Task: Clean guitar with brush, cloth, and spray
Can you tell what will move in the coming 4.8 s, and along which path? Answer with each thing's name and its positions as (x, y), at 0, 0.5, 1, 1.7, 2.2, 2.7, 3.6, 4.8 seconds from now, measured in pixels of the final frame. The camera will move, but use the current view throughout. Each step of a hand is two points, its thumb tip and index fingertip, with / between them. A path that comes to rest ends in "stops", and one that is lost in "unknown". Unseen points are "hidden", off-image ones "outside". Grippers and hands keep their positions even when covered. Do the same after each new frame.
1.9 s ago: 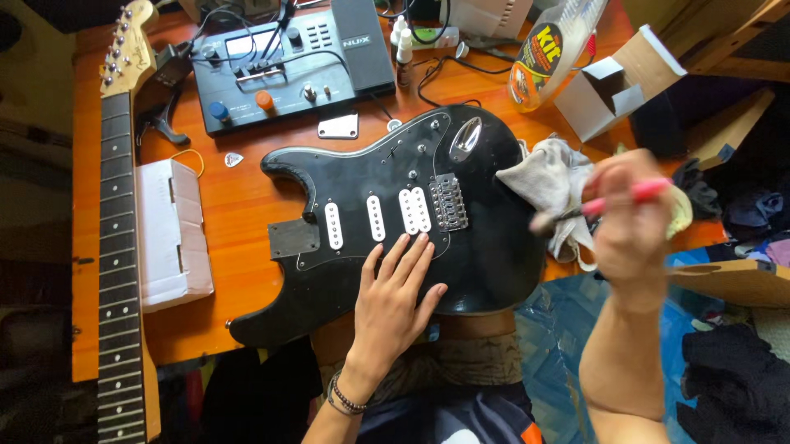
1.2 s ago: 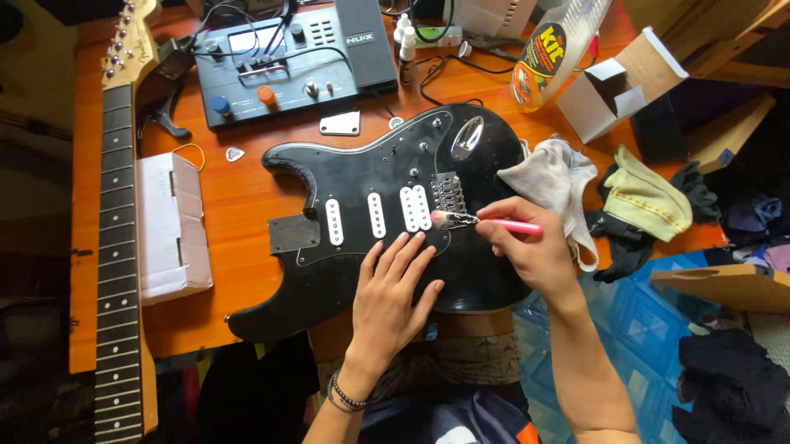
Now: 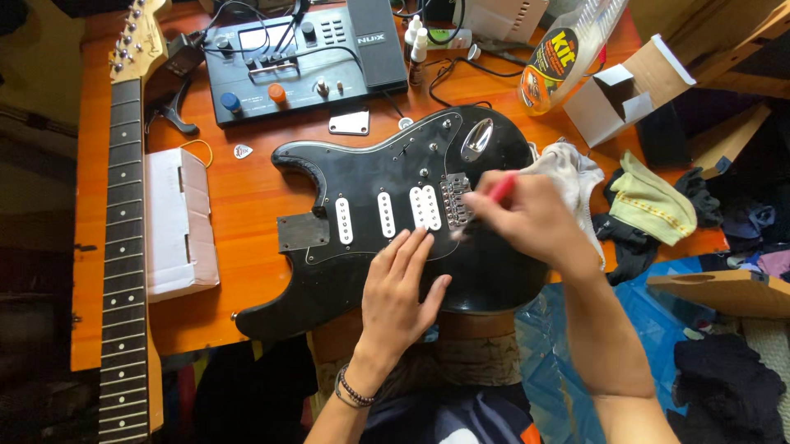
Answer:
pink-handled brush: (485, 205) (610, 190) (501, 221) (438, 253) (437, 246) (440, 232) (449, 257) (463, 264)
light grey cloth: (568, 180) (568, 180) (482, 227) (475, 237) (476, 245) (472, 243) (479, 258) (492, 271)
left hand: (448, 272)/(431, 236) (459, 273)/(432, 224) (424, 277)/(410, 247) (415, 285)/(410, 251) stops
right hand: (468, 200)/(476, 209) (591, 186)/(598, 186) (469, 209)/(486, 215) (438, 256)/(421, 218) (434, 251)/(421, 210) (432, 234)/(428, 209) (432, 256)/(436, 236) (436, 265)/(441, 233)

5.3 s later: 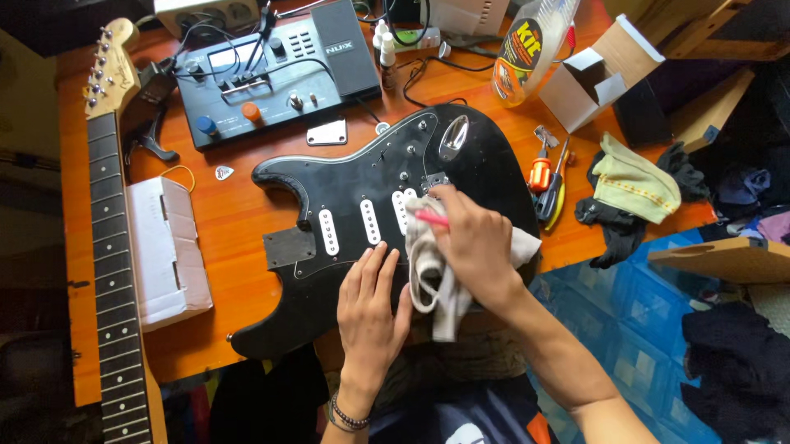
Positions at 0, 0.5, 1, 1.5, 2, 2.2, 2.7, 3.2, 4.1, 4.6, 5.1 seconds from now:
pink-handled brush: (444, 223) (449, 222) (437, 259) (426, 281) (424, 282) (430, 266) (421, 240) (422, 255) (419, 231) (424, 258) (413, 229)
light grey cloth: (451, 257) (454, 255) (460, 269) (474, 275) (470, 278) (467, 277) (462, 262) (463, 268) (461, 251) (469, 260) (460, 251)
right hand: (436, 219)/(433, 198) (427, 213)/(431, 199) (418, 257)/(428, 245) (423, 277)/(409, 250) (425, 285)/(402, 242) (419, 267)/(413, 229) (415, 237)/(406, 214) (418, 260)/(411, 227) (416, 230)/(405, 200) (420, 251)/(412, 232) (405, 233)/(402, 201)

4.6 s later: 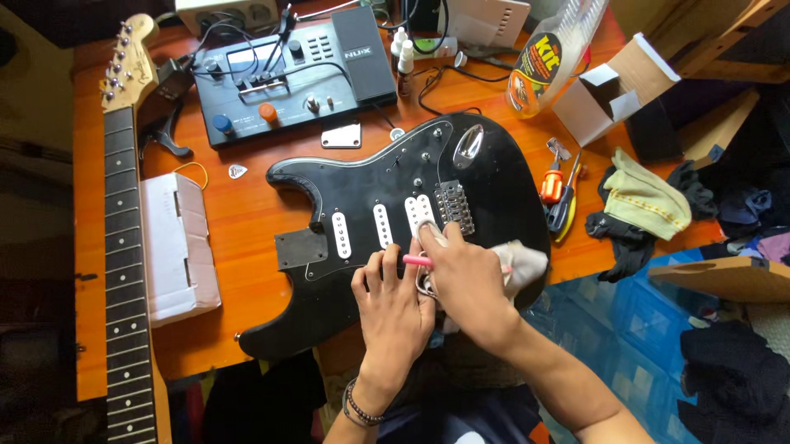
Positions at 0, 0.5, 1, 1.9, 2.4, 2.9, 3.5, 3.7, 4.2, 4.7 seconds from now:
pink-handled brush: (436, 263) (426, 234) (426, 234) (406, 237) (406, 238) (394, 266) (391, 247) (395, 260) (390, 227) (398, 217)
light grey cloth: (481, 268) (472, 258) (471, 253) (462, 240) (457, 242) (454, 250) (454, 250) (455, 255) (447, 250) (435, 249)
left hand: (419, 295)/(416, 244) (419, 294)/(414, 242) (420, 293)/(414, 243) (421, 293)/(408, 255) (417, 289)/(410, 274) (416, 297)/(406, 298) (408, 305)/(406, 308) (410, 304)/(407, 307) (410, 303)/(408, 309) (413, 300)/(414, 293)
right hand: (432, 256)/(425, 237) (418, 237)/(416, 205) (421, 234)/(417, 211) (407, 244)/(384, 219) (406, 239)/(386, 216) (395, 263)/(376, 229) (384, 249)/(372, 215) (385, 266)/(377, 226) (378, 232)/(371, 200) (390, 218)/(379, 197)

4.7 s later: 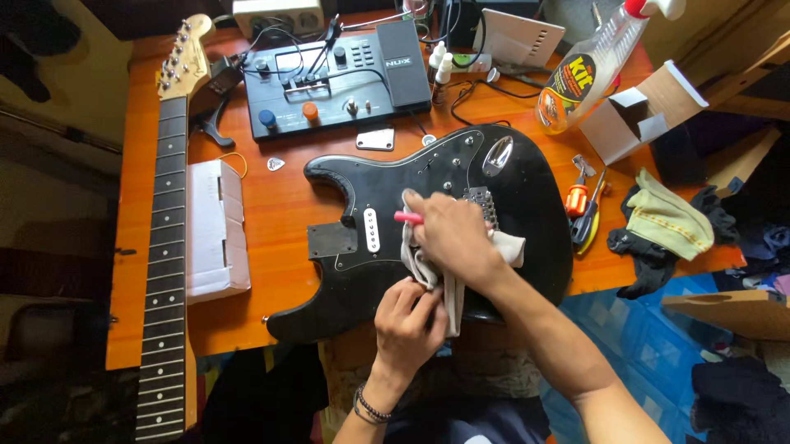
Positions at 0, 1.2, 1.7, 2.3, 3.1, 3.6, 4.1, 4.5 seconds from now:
pink-handled brush: (426, 220) (428, 189) (430, 199) (429, 202) (458, 179) (459, 168) stops
light grey cloth: (459, 253) (455, 231) (457, 236) (456, 241) (482, 213) (479, 210) (474, 213) (472, 211)
right hand: (418, 219)/(409, 199) (427, 193)/(419, 168) (425, 204)/(424, 171) (425, 201)/(425, 191) (452, 176)/(434, 157) (451, 169)/(439, 152) (453, 171)/(450, 162) (450, 171)/(449, 157)

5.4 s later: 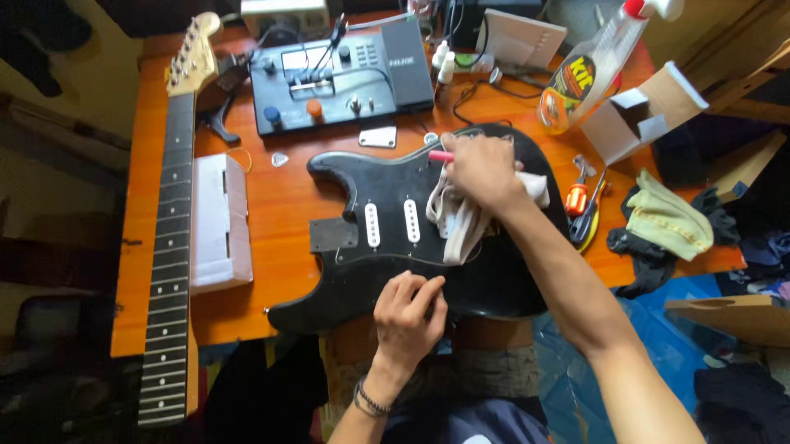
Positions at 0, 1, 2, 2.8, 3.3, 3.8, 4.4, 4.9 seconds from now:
pink-handled brush: (459, 158) (448, 309) outside (702, 365) (667, 210) (693, 198) (621, 228) (601, 219)
light grey cloth: (475, 201) (477, 287) (480, 411) (653, 346) (660, 213) (663, 188) (649, 181) (649, 181)
left hand: (436, 288)/(442, 281) (321, 322)/(286, 298) (479, 419)/(479, 396) (559, 410)/(566, 370) (494, 327)/(481, 282) (525, 334)/(530, 308) (503, 304)/(507, 268) (489, 315)/(487, 264)
right hand: (452, 165)/(452, 153) (431, 292)/(429, 260) (475, 429)/(475, 409) (684, 343)/(663, 338) (647, 199)/(672, 190) (658, 180)/(701, 156) (588, 234)/(597, 219) (598, 224)/(604, 237)

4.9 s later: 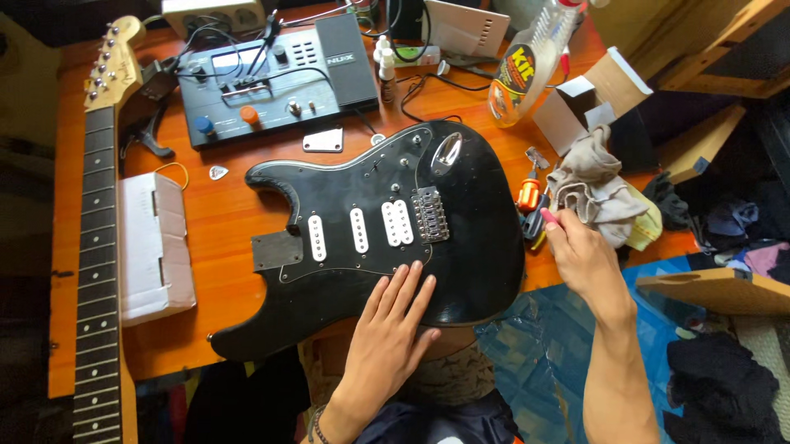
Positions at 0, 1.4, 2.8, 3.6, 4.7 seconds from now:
left hand: (439, 328)/(433, 276) (281, 313)/(262, 302) stops
right hand: (549, 224)/(557, 236) (549, 207)/(561, 200) (553, 225)/(563, 215) (462, 259)/(473, 255) (464, 259)/(473, 255)

